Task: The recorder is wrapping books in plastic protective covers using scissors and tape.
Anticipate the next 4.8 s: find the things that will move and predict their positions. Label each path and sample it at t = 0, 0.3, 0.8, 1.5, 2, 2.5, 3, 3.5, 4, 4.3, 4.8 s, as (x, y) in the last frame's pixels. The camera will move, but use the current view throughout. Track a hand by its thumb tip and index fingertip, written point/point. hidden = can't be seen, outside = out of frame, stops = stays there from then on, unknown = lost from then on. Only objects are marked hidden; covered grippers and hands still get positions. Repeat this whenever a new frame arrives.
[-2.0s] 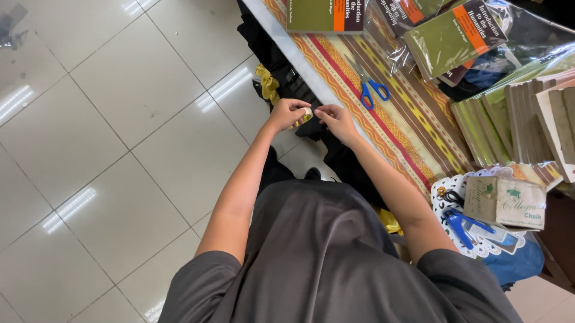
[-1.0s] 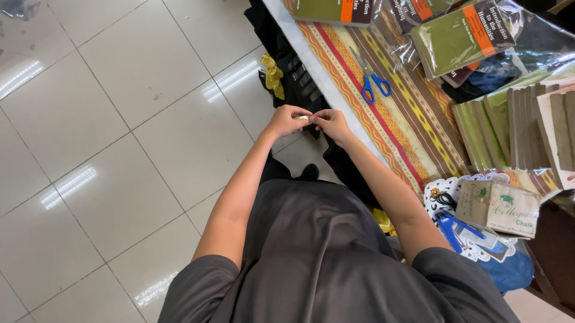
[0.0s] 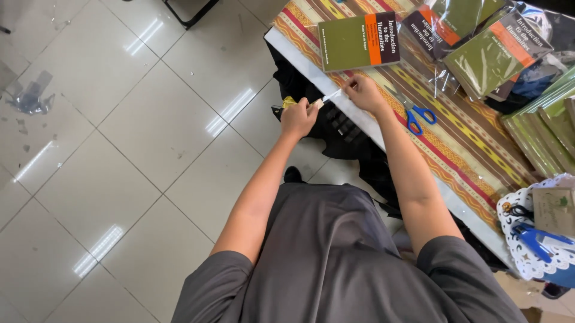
roll of clear tape: (314, 106) (308, 111) (305, 114) (309, 116) (317, 118) (321, 116) (323, 118) (308, 120) (372, 116) (405, 133) (418, 147)
blue-handled scissors: (411, 109) (411, 109) (411, 109) (411, 109) (425, 121) (366, 136) (347, 135) (354, 138) (418, 106) (402, 108) (402, 108)
left hand: (317, 105)/(307, 109) (315, 115)/(309, 110) (311, 116)/(309, 114) (314, 115)/(311, 113) (316, 115)/(315, 114) (321, 112)/(319, 112) (323, 116)/(322, 116) (309, 116)/(307, 115) (358, 110)/(358, 97) (398, 132)/(397, 108) (406, 139)/(409, 124)
right hand: (344, 88)/(347, 87) (342, 97)/(345, 95) (336, 97)/(341, 97) (366, 95)/(376, 97) (425, 136)/(437, 127) (367, 151)/(373, 154) (347, 143)/(353, 154) (357, 148)/(367, 157) (420, 126)/(431, 119) (399, 128)/(399, 116) (410, 143)/(402, 141)

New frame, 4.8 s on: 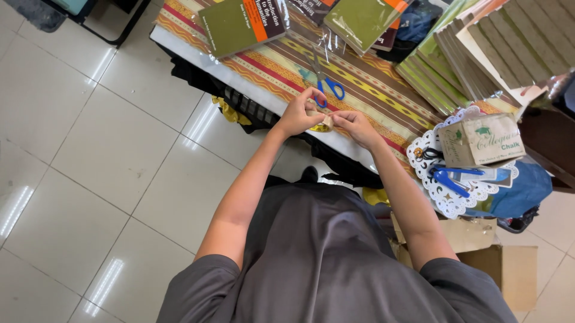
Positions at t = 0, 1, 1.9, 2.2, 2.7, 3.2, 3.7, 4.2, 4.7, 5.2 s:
roll of clear tape: (319, 122) (394, 94) (381, 96) stops
green Humanities book in clear plastic cover: (243, 22) (243, 22) (208, 28) (202, 25) (202, 23) (211, 15) (225, 19) (227, 20) (231, 24) (232, 25)
left hand: (323, 117)/(322, 102) (276, 95)/(276, 89) (211, 65)/(202, 68) (208, 64)/(201, 69) (203, 61)/(198, 65) (206, 61)/(207, 64) (215, 65)/(215, 66) (214, 65)/(214, 66) (217, 69)/(216, 70) (216, 69)/(216, 70)
right hand: (333, 120)/(328, 120) (359, 97)/(372, 80) (273, 47)/(289, 39) (276, 40)/(284, 41) (275, 39)/(281, 37) (279, 34)/(283, 32) (286, 35)/(289, 34) (288, 36)/(290, 34) (290, 40)/(294, 35) (291, 44)/(295, 42)

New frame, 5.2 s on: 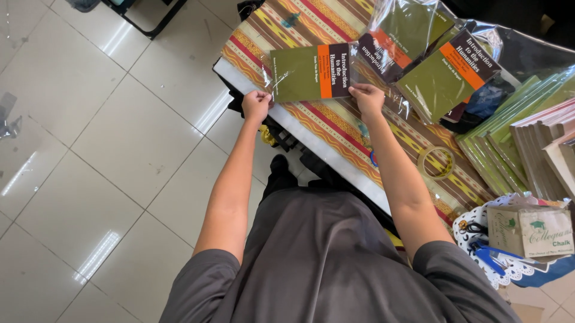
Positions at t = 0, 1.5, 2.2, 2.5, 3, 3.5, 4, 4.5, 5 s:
left hand: (269, 95)/(269, 96) (309, 110)/(310, 82) (304, 93)/(309, 79) (305, 96)/(309, 79) (304, 94)/(309, 82) (305, 94)/(308, 85) (302, 95)/(313, 77) (307, 101)/(312, 98) (306, 97)/(305, 93)
right hand: (351, 88)/(354, 86) (354, 85)/(359, 81) (354, 93)/(368, 86) (356, 94)/(368, 85) (340, 111)/(342, 104) (331, 110)/(330, 99) (328, 102)/(328, 93) (324, 107)/(323, 99) (328, 102)/(328, 98)

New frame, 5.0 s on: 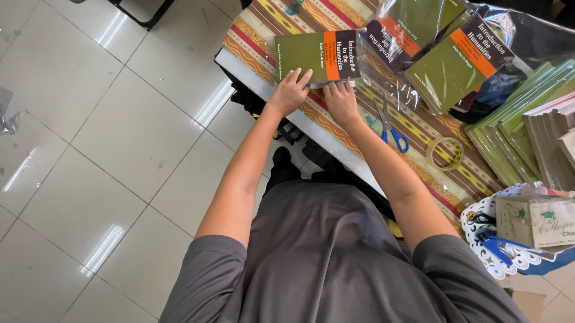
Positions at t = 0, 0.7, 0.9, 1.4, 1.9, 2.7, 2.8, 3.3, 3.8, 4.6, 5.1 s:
green Humanities book in clear plastic cover: (317, 58) (317, 57) (316, 56) (316, 56) (319, 57) (319, 61) (318, 61) (319, 61) (324, 56) stops
left hand: (305, 90)/(303, 85) (304, 89)/(302, 86) (304, 88)/(303, 84) (303, 88)/(302, 85) (304, 89)/(301, 86) (308, 115)/(310, 108) (308, 111)/(312, 98) (313, 113)/(312, 87) (307, 105)/(315, 74) (300, 96)/(318, 65) (299, 94)/(319, 67)
right hand: (327, 95)/(327, 91) (327, 92)/(327, 90) (327, 94)/(326, 89) (318, 111)/(316, 90) (318, 109)/(317, 88) (318, 108)/(316, 89) (318, 105)/(316, 88) (323, 107)/(318, 89) (333, 100)/(327, 87) (329, 112)/(324, 101) (295, 132)/(296, 128)

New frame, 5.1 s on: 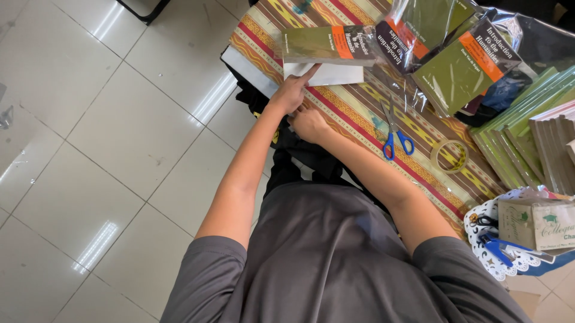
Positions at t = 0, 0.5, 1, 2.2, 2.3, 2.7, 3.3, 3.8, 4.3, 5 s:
green Humanities book in clear plastic cover: (328, 48) (329, 51) (329, 51) (322, 51) (322, 51) (319, 49) (316, 49) (318, 49) (315, 50) (314, 53)
left hand: (298, 87)/(319, 61) (302, 88)/(318, 63) (306, 86)/(317, 64) (305, 85)/(308, 74) (305, 84)/(306, 76) (303, 84)/(303, 77) (301, 83)/(302, 80) (298, 84)/(300, 81) (293, 83)/(297, 78) (295, 84)/(296, 84)
right hand: (294, 126)/(295, 123) (298, 129)/(298, 124) (318, 94)/(320, 91) (323, 83)/(317, 77) (323, 83)/(317, 76) (320, 81)/(320, 75) (318, 83)/(318, 77) (318, 83)/(324, 77) (323, 81)/(326, 76) (322, 94)/(309, 79)

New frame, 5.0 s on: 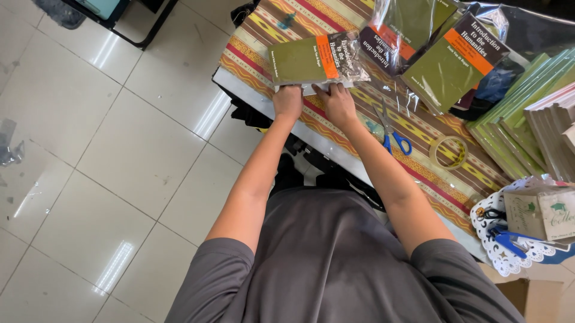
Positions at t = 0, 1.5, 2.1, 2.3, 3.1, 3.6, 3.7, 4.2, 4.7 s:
green Humanities book in clear plastic cover: (315, 60) (328, 67) (325, 61) (325, 61) (318, 59) (310, 68) (308, 65) (312, 62) (316, 59)
left hand: (298, 91)/(298, 91) (304, 104)/(304, 97) (276, 109)/(269, 98) (281, 105)/(269, 92) (299, 85)/(300, 88) (304, 81)/(301, 83) (301, 79)/(298, 84) (299, 60)/(286, 51) (299, 56)/(293, 55)
right hand: (327, 99)/(312, 85) (358, 107)/(354, 89) (368, 91)/(372, 85) (362, 85)/(365, 70) (316, 87)/(312, 68) (319, 55)/(325, 32) (318, 57)/(330, 40) (329, 72)/(335, 82) (329, 60)/(331, 48)

